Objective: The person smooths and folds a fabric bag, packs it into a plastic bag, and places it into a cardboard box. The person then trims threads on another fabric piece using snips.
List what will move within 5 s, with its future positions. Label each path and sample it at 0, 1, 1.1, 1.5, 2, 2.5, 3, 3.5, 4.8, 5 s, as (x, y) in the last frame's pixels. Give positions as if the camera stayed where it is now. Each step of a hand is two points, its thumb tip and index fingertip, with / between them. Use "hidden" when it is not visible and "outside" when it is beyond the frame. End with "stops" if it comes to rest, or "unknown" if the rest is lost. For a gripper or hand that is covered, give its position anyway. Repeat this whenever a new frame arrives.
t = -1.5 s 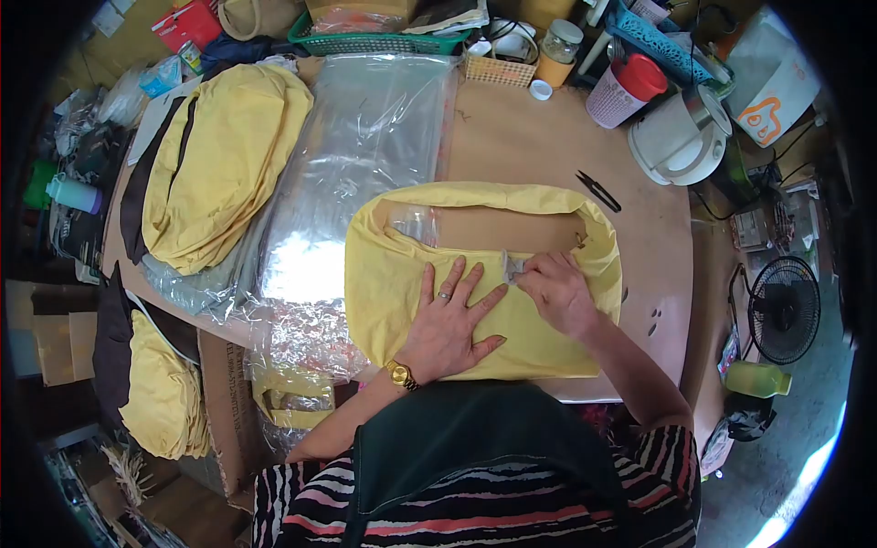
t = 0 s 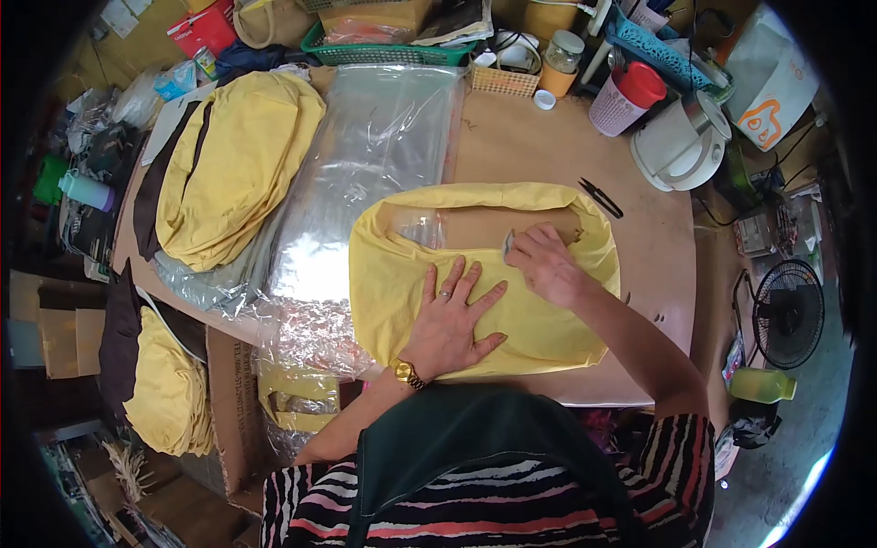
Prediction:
yellow fabric shoulder bag: (510, 312) (521, 315) (518, 316) (508, 320) (514, 313) (515, 319) (523, 321) (523, 313) (571, 320) (545, 323)
small grey cloth scrap: (508, 245) (505, 246) (492, 245) (497, 248) (498, 260) (467, 256) (489, 112) stops
right hand: (518, 266)/(508, 259) (525, 274)/(518, 264) (513, 271)/(508, 263) (520, 276)/(516, 272) (524, 279)/(521, 281) (503, 281)/(493, 283) (571, 205)/(578, 166) (523, 308)/(545, 257) (631, 349)/(640, 318) (562, 349)/(581, 310)

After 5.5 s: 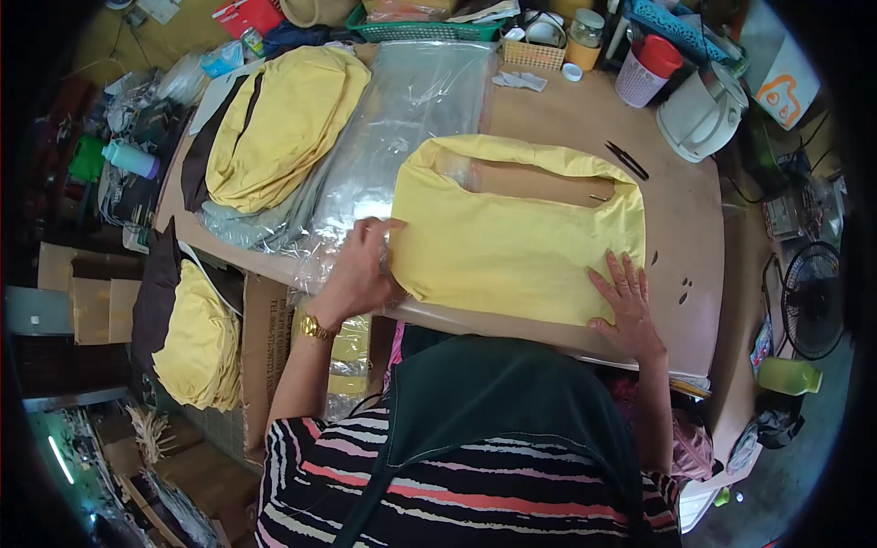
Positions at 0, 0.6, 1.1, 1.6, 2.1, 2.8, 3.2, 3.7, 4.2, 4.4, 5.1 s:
yellow fabric shoulder bag: (514, 247) (554, 238) (572, 220) stops
clear plastic bag: hidden hidden (375, 165) (376, 161) (377, 157) (394, 150) (396, 149) (386, 159) (271, 287) (186, 381) (491, 291)
left hand: (388, 272)/(401, 219) (346, 277)/(331, 233) (340, 297)/(343, 288) (378, 226)/(372, 194) (377, 211)/(362, 193) (356, 201)/(344, 177) (322, 223)/(313, 205) (346, 269)/(344, 284) (154, 378)/(159, 358) (109, 509)/(91, 495) (457, 257)/(432, 235)
right hand: (589, 319)/(592, 273) (600, 279)/(610, 235) (360, 241)/(363, 229) (357, 201)/(346, 181) (401, 271)/(392, 262) (364, 218)/(358, 186) (346, 231)/(344, 178) (332, 228)/(337, 170) (352, 220)/(337, 169) (330, 255)/(321, 212) (607, 254)/(585, 254)

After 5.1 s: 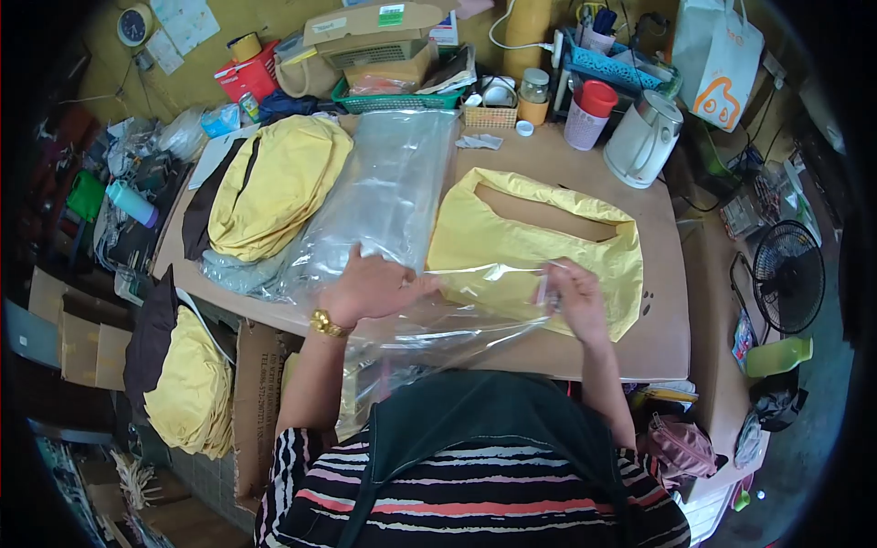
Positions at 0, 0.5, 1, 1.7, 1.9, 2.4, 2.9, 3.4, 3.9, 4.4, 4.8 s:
clear plastic bag: (459, 312) (504, 314) (516, 310) (498, 314) (498, 317) (499, 316) (480, 314) (499, 326) (515, 310) (490, 313) (492, 306)
left hand: (428, 286)/(408, 272) (495, 300)/(479, 283) (481, 261)/(485, 286) (480, 275)/(478, 285) (482, 265)/(480, 280) (483, 271)/(475, 290) (436, 224)/(443, 239) (453, 307)/(445, 309) (442, 303)/(439, 307) (387, 241)/(394, 249) (414, 264)/(423, 265)
right hand: (554, 268)/(536, 272) (506, 293)/(509, 276) (457, 306)/(473, 306) (510, 284)/(511, 290) (509, 282)/(507, 280) (513, 281)/(503, 279) (536, 353)/(542, 330) (577, 337)/(575, 319) (626, 279)/(623, 290) (602, 308)/(596, 312) (607, 314)/(582, 307)

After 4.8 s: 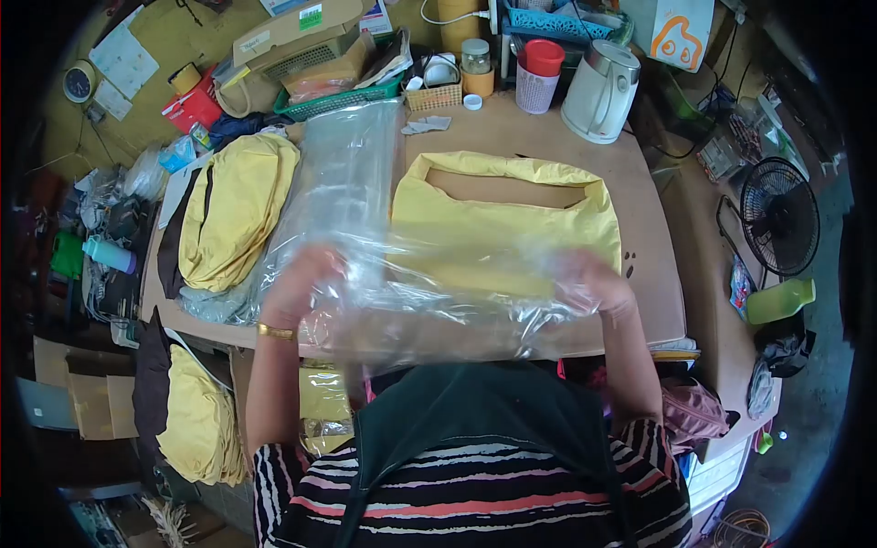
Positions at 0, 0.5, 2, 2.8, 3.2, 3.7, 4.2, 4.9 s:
yellow fabric shoulder bag: (504, 233) (504, 233) (504, 233) (520, 238) (515, 244) (518, 254) (524, 263) (546, 232)
clear plastic bag: (445, 301) (419, 296) (472, 275) (346, 89) (403, 151) (428, 171) (448, 189) (402, 227)
left hand: (358, 271)/(372, 269) (315, 241)/(335, 247) (338, 279)/(353, 276) (413, 250)/(404, 224) (473, 266)/(452, 239) (495, 270)/(465, 231) (457, 313)/(458, 278) (320, 290)/(315, 262)
right hand: (574, 292)/(547, 286) (529, 341)/(525, 331) (612, 238)/(575, 238) (483, 254)/(488, 216) (539, 282)/(554, 241) (596, 311)/(584, 286) (506, 220)/(499, 212) (594, 226)/(592, 210)

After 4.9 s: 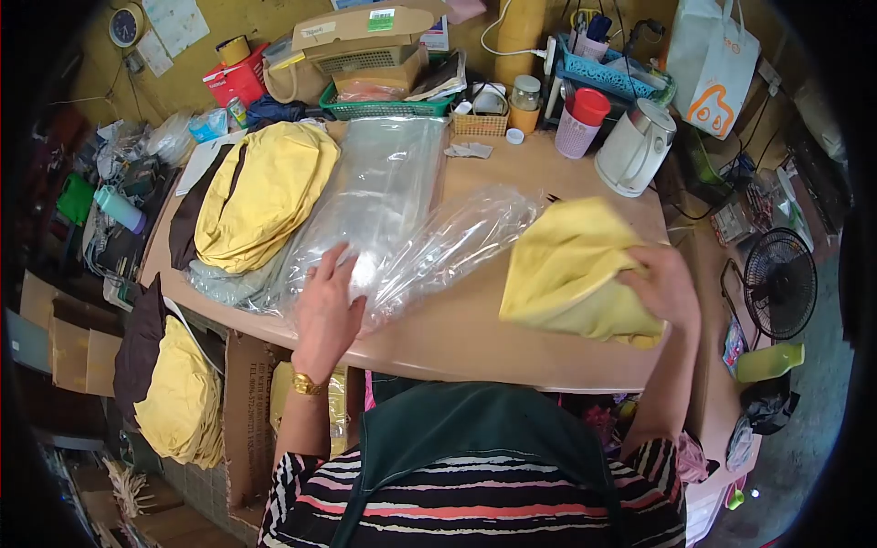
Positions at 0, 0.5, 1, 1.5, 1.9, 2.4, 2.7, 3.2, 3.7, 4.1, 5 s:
yellow fabric shoulder bag: (575, 274) (536, 262) (456, 212) (489, 268) (495, 313) (528, 257) (624, 298) (606, 288) (603, 312) (595, 303) (565, 318)
clear plastic bag: (445, 247) (472, 182) (462, 213) (494, 289) (496, 301) (551, 277) (626, 306) (612, 299) (609, 318) (601, 310) (588, 323)
left hand: (353, 293)/(354, 264) (447, 240)/(500, 172) (445, 311)/(500, 263) (456, 216)/(438, 142) (538, 231)/(538, 202) (663, 367)/(664, 345) (506, 323)/(490, 263) (514, 348)/(524, 328) (514, 315)/(517, 298) (522, 336)/(521, 312) (482, 318)/(490, 330)
right hand: (621, 275)/(621, 260) (563, 267)/(563, 246) (512, 170)/(502, 168) (493, 255)/(486, 229) (452, 311)/(444, 274) (488, 266)/(492, 216) (555, 286)/(572, 249) (525, 297)/(537, 253) (529, 293)/(531, 259) (506, 280)/(507, 243) (530, 271)/(557, 236)

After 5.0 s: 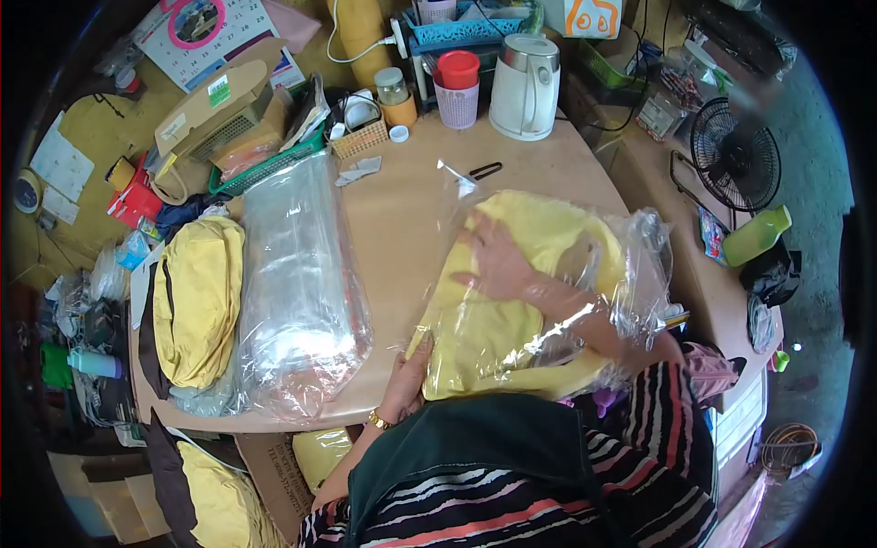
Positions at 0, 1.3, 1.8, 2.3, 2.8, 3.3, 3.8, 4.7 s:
yellow fabric shoulder bag: (514, 301) (445, 257) (443, 269) (452, 280) (347, 300) (352, 322) (351, 317) (354, 328)
clear plastic bag: (541, 295) (484, 252) (467, 264) (481, 274) (410, 283) (404, 308) (410, 298) (390, 296)
left hand: (429, 338)/(444, 344) (491, 358)/(501, 342) (387, 310)/(372, 295) (408, 308)/(411, 296) (330, 364)/(319, 357) (389, 349)/(355, 315) (499, 291)/(478, 238) (344, 304)/(303, 278)
right hand: (461, 268)/(473, 219) (417, 277)/(407, 227) (419, 286)/(403, 243) (528, 319)/(524, 305) (594, 245)/(593, 250) (545, 283)/(555, 249) (498, 255)/(495, 255) (440, 238)/(428, 248)

